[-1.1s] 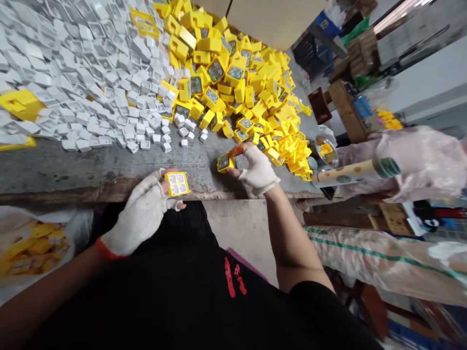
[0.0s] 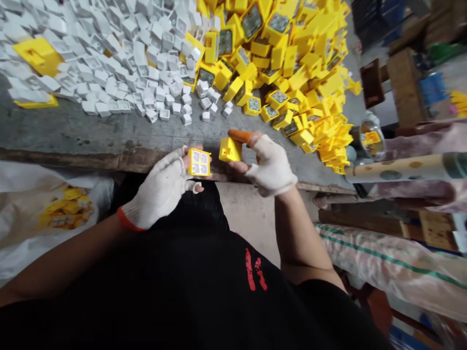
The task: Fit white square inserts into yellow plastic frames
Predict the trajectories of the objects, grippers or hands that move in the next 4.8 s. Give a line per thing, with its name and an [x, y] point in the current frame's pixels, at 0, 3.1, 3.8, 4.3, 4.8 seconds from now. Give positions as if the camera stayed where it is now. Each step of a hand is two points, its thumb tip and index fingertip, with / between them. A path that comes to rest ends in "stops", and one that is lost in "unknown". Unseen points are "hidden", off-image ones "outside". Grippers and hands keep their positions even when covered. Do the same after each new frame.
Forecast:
yellow four-slot frame: hidden hidden [177, 148] [198, 157] [190, 155]
white square insert: hidden hidden hidden [224, 133] [205, 154]
left hand: [196, 153]/[198, 149] [221, 175]/[216, 171] [175, 133]/[181, 139] [197, 144]/[198, 149] unknown
right hand: [226, 161]/[224, 137] [296, 136]/[299, 144] [224, 120]/[223, 114] [237, 137]/[235, 124] [207, 161]/[202, 156]

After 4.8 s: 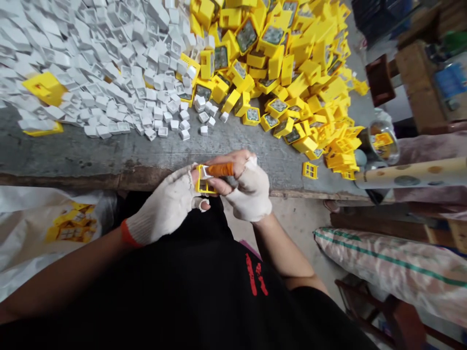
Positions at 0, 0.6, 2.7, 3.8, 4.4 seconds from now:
yellow four-slot frame: [190, 174] [179, 173] hidden [193, 176] [201, 186]
white square insert: [204, 172] [173, 167] hidden hidden hidden
white square insert: [204, 129] [204, 129] hidden [197, 164] hidden
right hand: [207, 180]/[201, 173] [207, 142]/[202, 130] [181, 175]/[183, 174] [203, 192]/[200, 186] [207, 191]/[195, 184]

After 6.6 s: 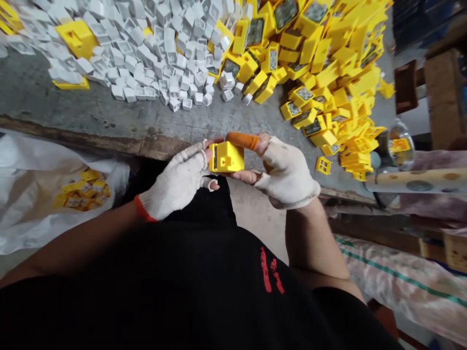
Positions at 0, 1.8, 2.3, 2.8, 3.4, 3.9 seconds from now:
yellow four-slot frame: [323, 165] [323, 165] [323, 165] [283, 154] [188, 130] [199, 138]

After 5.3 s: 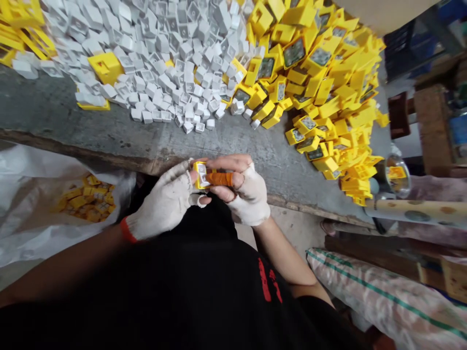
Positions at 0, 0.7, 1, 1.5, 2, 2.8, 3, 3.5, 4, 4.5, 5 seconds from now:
yellow four-slot frame: [201, 175] [170, 160] [180, 162] [178, 164] [175, 162] [204, 169] [220, 172] [219, 161] [227, 177] [227, 184] [226, 190]
yellow box housing: hidden hidden hidden hidden hidden hidden hidden hidden [255, 158] [253, 166] [239, 186]
white square insert: [201, 169] [169, 156] [183, 170] [178, 164] [173, 158] [191, 158] [196, 158] [207, 157] [217, 169] [220, 174] hidden
white square insert: [204, 181] [172, 167] [173, 167] [174, 168] [176, 168] [193, 168] [197, 168] [208, 169] [215, 179] [219, 184] hidden
white square insert: hidden [200, 128] [194, 168] [183, 172] [184, 168] [201, 168] [205, 168] [217, 168] [224, 181] [227, 185] hidden
white square insert: hidden hidden [202, 123] [202, 123] [207, 129] [209, 159] [212, 168] [224, 154] [231, 172] [230, 178] hidden
left hand: [204, 170]/[201, 165] [170, 148]/[172, 150] [185, 155]/[183, 152] [185, 161]/[180, 157] [174, 154]/[172, 155] [203, 164]/[199, 157] [219, 170]/[210, 160] [215, 156]/[208, 155] [219, 163]/[216, 166] [221, 171]/[224, 159] [231, 183]/[234, 172]
right hand: [207, 188]/[200, 179] [200, 133]/[199, 129] [196, 175]/[194, 167] [195, 178]/[186, 181] [207, 136]/[204, 131] [200, 169]/[205, 163] [204, 177]/[207, 173] [264, 125]/[270, 106] [248, 167]/[248, 148] [242, 179]/[247, 153] [236, 206]/[229, 172]

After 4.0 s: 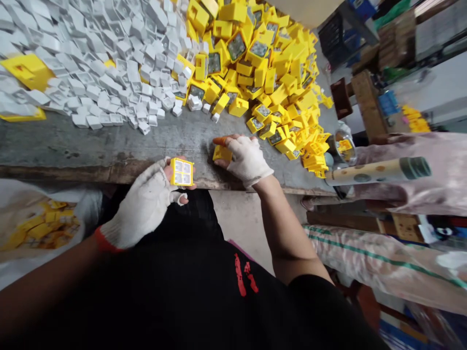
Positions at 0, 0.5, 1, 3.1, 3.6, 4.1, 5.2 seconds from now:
yellow four-slot frame: [182, 173] [189, 177] [187, 182] hidden hidden hidden hidden
yellow box housing: [223, 153] [217, 160] [201, 181] hidden hidden hidden hidden
yellow four-slot frame: hidden hidden hidden hidden hidden [275, 143] [171, 161]
left hand: [178, 162]/[178, 165] [182, 170]/[186, 157] [193, 179]/[197, 168] unknown
right hand: [218, 162]/[214, 144] [208, 174]/[210, 148] [200, 200]/[191, 169] unknown

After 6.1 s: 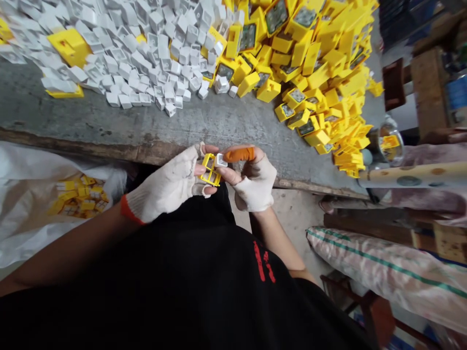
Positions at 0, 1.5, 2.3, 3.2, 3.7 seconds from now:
yellow four-slot frame: [211, 170] [188, 145] [196, 156] [190, 131] [203, 150]
white square insert: [221, 160] [183, 137] [193, 147] [184, 125] [197, 143]
white square insert: hidden [211, 131] [203, 153] [192, 122] [208, 143]
white square insert: hidden hidden hidden [221, 121] [209, 157]
left hand: [213, 167]/[211, 154] [184, 134]/[181, 133] [190, 145]/[193, 142] [190, 127]/[183, 121] [201, 144]/[195, 138]
right hand: [213, 169]/[223, 161] [213, 136]/[213, 126] [201, 165]/[198, 161] [215, 129]/[220, 123] [211, 166]/[206, 165]

